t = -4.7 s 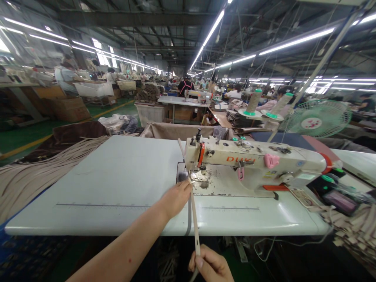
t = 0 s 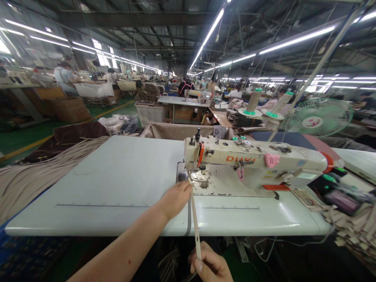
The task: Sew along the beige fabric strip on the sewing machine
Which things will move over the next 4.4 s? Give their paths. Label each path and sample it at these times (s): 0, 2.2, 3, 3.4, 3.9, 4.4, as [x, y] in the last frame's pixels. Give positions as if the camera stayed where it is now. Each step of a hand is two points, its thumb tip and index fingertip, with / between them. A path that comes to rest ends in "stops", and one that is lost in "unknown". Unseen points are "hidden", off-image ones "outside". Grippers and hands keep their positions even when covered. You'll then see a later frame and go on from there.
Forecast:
right hand: [195, 260]/[190, 271] [197, 254]/[190, 268] [196, 247]/[190, 259] [197, 248]/[190, 266] [196, 250]/[191, 269] [196, 251]/[190, 266]

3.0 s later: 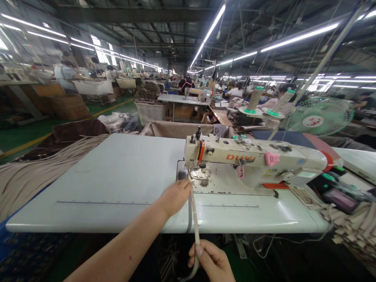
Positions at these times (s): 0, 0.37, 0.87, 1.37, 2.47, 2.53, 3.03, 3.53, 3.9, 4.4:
right hand: [196, 244]/[190, 256] [197, 246]/[190, 263] stops

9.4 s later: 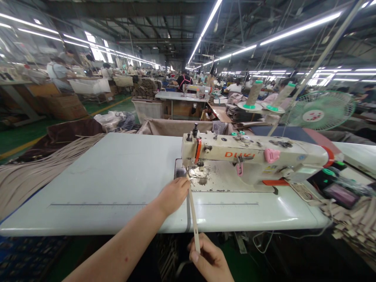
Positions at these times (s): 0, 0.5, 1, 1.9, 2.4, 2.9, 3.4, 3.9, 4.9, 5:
right hand: [192, 251]/[190, 258] [194, 236]/[187, 245] [195, 244]/[188, 260] [195, 247]/[189, 265] [191, 253]/[188, 264] [193, 243]/[186, 253] [193, 245]/[187, 262] [193, 245]/[187, 264] [191, 252]/[188, 256] [193, 248]/[188, 250]

